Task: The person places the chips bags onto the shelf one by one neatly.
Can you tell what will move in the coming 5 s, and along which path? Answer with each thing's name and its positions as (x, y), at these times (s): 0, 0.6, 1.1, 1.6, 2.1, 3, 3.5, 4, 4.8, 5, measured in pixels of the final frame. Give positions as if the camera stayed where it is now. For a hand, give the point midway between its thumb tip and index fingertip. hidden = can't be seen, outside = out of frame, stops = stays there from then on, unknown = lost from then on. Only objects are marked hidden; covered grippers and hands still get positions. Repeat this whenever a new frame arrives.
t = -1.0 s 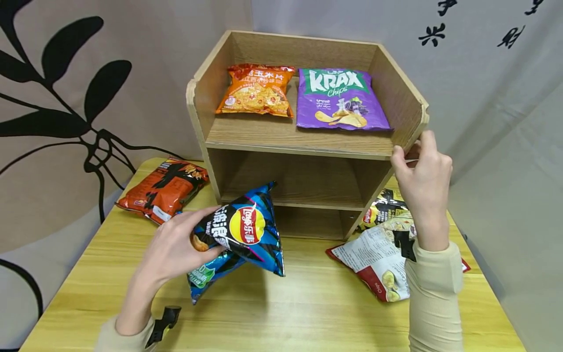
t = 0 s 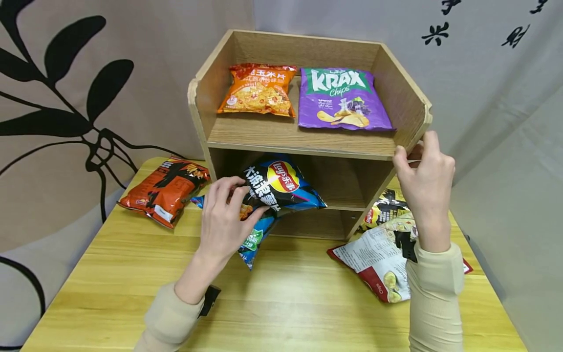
blue and black Lay's chips bag: (259, 202) (264, 208) (280, 203) (308, 201) (313, 199) (322, 193) (330, 184) (333, 177) (330, 169) (328, 168)
left hand: (254, 200) (247, 224) (262, 216) (295, 217) (307, 215) (316, 224) (324, 213) (329, 205) (326, 198) (325, 196)

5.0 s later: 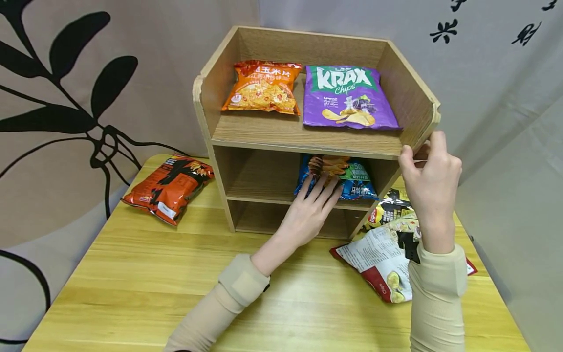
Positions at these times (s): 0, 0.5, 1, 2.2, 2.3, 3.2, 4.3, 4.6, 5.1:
red and black Lay's chips bag: (170, 187) (170, 187) (170, 187) (170, 186) (170, 186) (174, 194) (192, 201) (193, 204) (192, 209)
left hand: (330, 195) (325, 200) (277, 220) (178, 194) (177, 193) (171, 192) (170, 198) (169, 202) (167, 212)

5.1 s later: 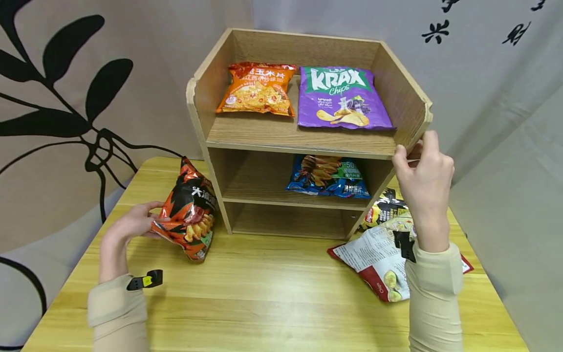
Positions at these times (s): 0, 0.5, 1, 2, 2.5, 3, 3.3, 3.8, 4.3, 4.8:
red and black Lay's chips bag: (188, 211) (187, 217) (184, 221) (179, 222) (175, 227) (170, 230) (164, 233) (166, 251) (175, 260) (168, 261)
left hand: (163, 215) (153, 223) (170, 210) (184, 214) (177, 217) (170, 218) (162, 224) (167, 241) (175, 252) (164, 252)

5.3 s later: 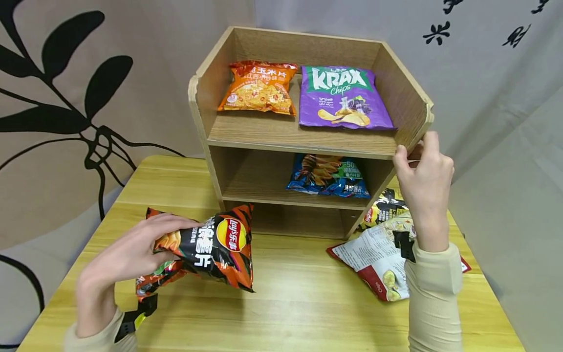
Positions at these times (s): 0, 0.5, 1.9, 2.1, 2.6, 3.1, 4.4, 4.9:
red and black Lay's chips bag: (194, 249) (201, 247) (237, 188) (243, 184) (245, 193) (248, 196) (254, 182) (254, 176)
left hand: (181, 242) (187, 238) (226, 182) (234, 175) (253, 188) (250, 220) (260, 207) (258, 198)

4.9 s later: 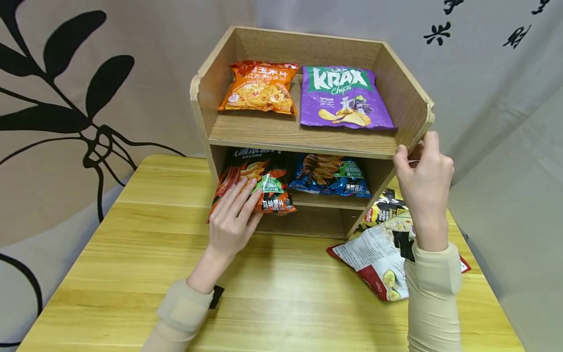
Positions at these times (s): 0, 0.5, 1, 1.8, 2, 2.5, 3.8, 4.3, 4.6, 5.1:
red and black Lay's chips bag: (255, 175) (257, 172) (257, 167) (259, 165) stops
left hand: (259, 197) (259, 197) (254, 189) (257, 192) (254, 185) (261, 186) (211, 144) (197, 95) (196, 99) (196, 99)
right hand: (403, 141) (403, 142) (403, 142) (403, 143) (403, 143) (403, 142) (403, 143) (403, 143) (395, 160) (354, 244)

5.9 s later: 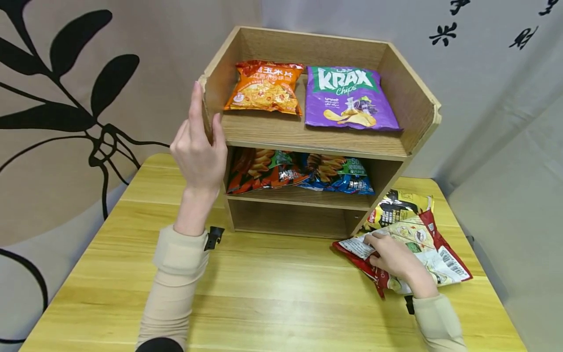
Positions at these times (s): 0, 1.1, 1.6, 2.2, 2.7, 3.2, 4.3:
red and white chips bag: (404, 253) (388, 262) (389, 266) (374, 252) (370, 251) (370, 269) (370, 281)
right hand: (362, 252) (344, 250) (349, 250) (352, 237) (345, 257) (346, 282) (345, 263)

